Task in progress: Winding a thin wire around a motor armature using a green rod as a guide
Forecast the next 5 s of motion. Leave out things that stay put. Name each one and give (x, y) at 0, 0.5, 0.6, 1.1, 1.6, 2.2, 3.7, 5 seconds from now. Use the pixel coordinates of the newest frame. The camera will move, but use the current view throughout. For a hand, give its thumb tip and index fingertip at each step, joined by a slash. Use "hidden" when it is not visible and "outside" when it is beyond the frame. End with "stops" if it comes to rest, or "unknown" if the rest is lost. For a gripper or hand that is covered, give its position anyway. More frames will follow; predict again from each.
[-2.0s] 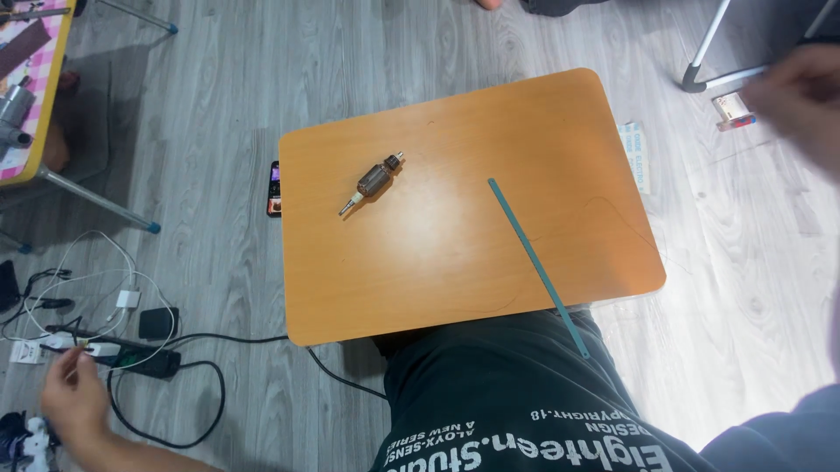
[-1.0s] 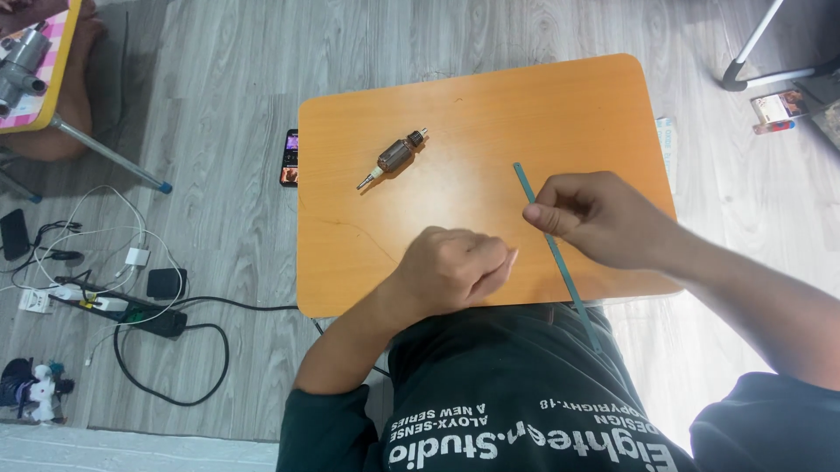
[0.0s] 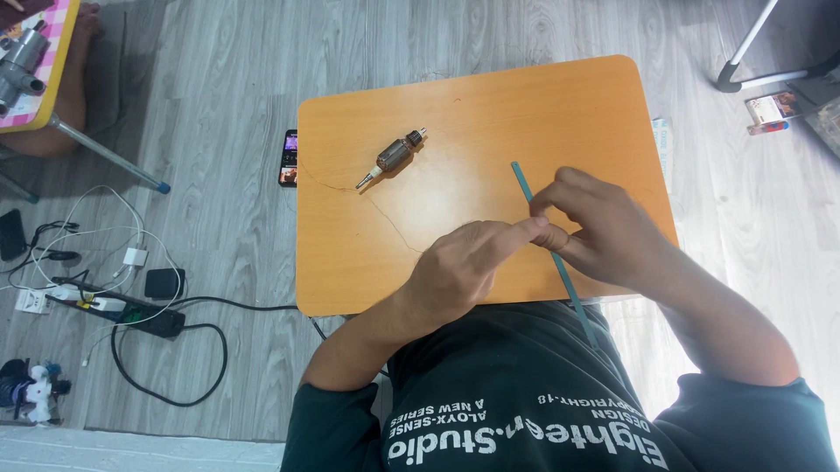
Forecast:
thin copper wire: (535, 236) (527, 247) (527, 248) (528, 244) (508, 256) (512, 254) (495, 166) (513, 151)
left hand: (511, 234)/(541, 218) (510, 252)/(524, 263) (506, 250)/(522, 264) (497, 239)/(528, 243) (463, 227)/(491, 210) (489, 248)/(506, 237) (495, 161)/(481, 128) (440, 144)/(446, 123)
right hand: (518, 231)/(539, 213) (549, 261)/(535, 247) (549, 252)/(530, 248) (540, 236)/(539, 225) (532, 243)/(546, 260) (524, 239)/(538, 253) (498, 163)/(498, 159) (561, 112)/(560, 161)

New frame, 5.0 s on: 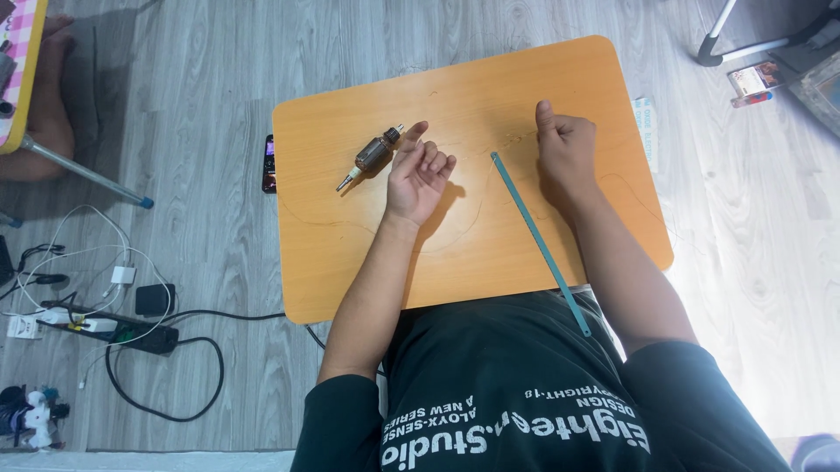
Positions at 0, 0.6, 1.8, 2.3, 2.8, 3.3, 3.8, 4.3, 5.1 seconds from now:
thin copper wire: (492, 144) (479, 127) (481, 155) (479, 147) (478, 157) (473, 146) (446, 132) (530, 138) (518, 108)
left hand: (418, 142)/(422, 120) (398, 138)/(392, 116) (472, 167)/(474, 152) (454, 154)/(462, 150) (462, 157)/(469, 158) (437, 147)/(448, 145) (392, 140)/(400, 139) (432, 144)/(420, 117) (494, 181)/(485, 158)
right hand: (537, 102)/(540, 151) (579, 90)/(552, 116) (509, 156)/(490, 149) (503, 154)/(495, 147) (491, 170)/(488, 154) (506, 150)/(496, 150) (519, 135)/(525, 132) (567, 92)/(542, 98) (573, 84)/(547, 94)

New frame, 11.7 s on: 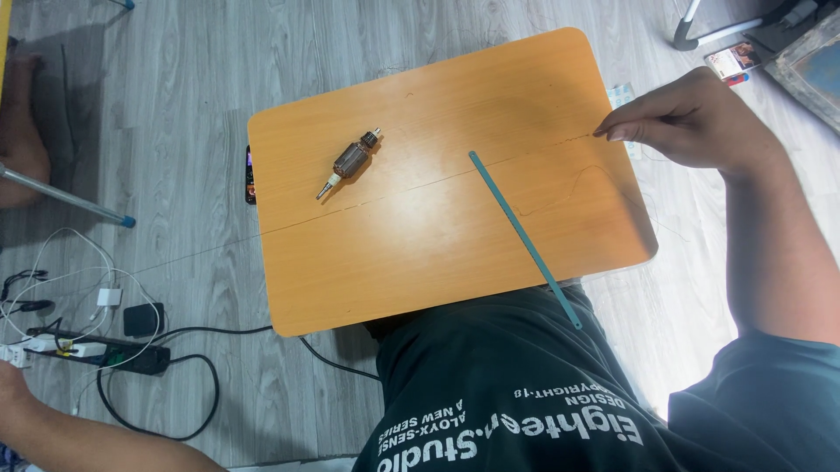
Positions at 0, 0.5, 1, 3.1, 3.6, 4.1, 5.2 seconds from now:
motor armature: (350, 160) (350, 160) (350, 160) (350, 160) (350, 160) (350, 160) (392, 142)
thin copper wire: (341, 210) (344, 200) (372, 199) (439, 202) (446, 212) (456, 224) (452, 256)
right hand: (617, 135)/(603, 127) (627, 108)/(620, 101) (717, 44)/(718, 50) unknown

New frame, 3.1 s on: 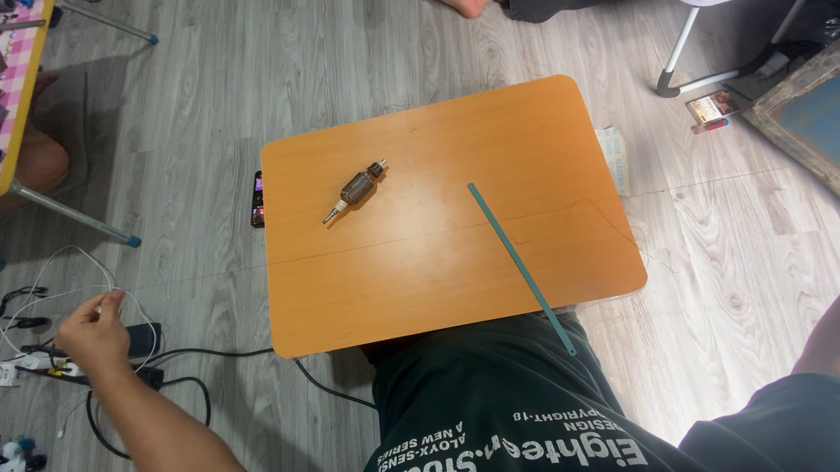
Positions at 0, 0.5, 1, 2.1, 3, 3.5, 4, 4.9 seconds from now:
motor armature: (357, 189) (357, 189) (357, 189) (399, 175) (433, 200) (425, 197) (426, 190) (453, 189)
thin copper wire: (440, 232) (447, 242) (457, 254) (453, 285) (457, 190) (456, 203) (449, 224) (492, 204)
left hand: (117, 292)/(117, 291) (211, 262)/(215, 242) (254, 267)/(244, 259) (415, 177)/(402, 170) (414, 180)/(448, 182) (415, 182)/(440, 173) (420, 191)/(434, 156) (453, 200)/(422, 156)

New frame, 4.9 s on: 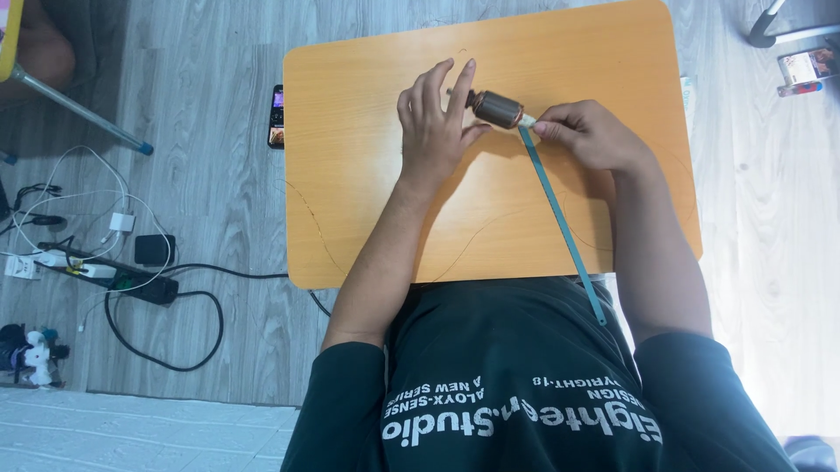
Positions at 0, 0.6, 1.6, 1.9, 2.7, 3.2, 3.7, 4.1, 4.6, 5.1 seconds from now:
motor armature: (497, 110) (512, 134) (515, 119) (501, 111) (493, 116) (485, 117) (482, 123) (502, 157) (509, 168) (491, 131)
thin copper wire: (538, 134) (557, 111) (564, 75) (546, 87) (506, 99) (501, 106) (507, 116) (521, 128) (522, 146) (513, 130)
left hand: (493, 125)/(469, 65) (494, 155)/(473, 148) (508, 132)/(518, 131) (499, 122)/(510, 116) (493, 116)/(509, 119) (473, 101)/(497, 119) (468, 102)/(504, 122) (506, 145)/(512, 162) (524, 173)/(525, 164) (505, 126)/(501, 130)
right hand: (535, 126)/(544, 145) (557, 100)/(568, 131) (589, 52)/(580, 92) (564, 73)/(553, 88) (504, 100)/(514, 113) (499, 107)/(507, 119) (510, 113)/(518, 122) (522, 134)/(524, 135) (524, 139)/(522, 142) (523, 130)/(516, 123)

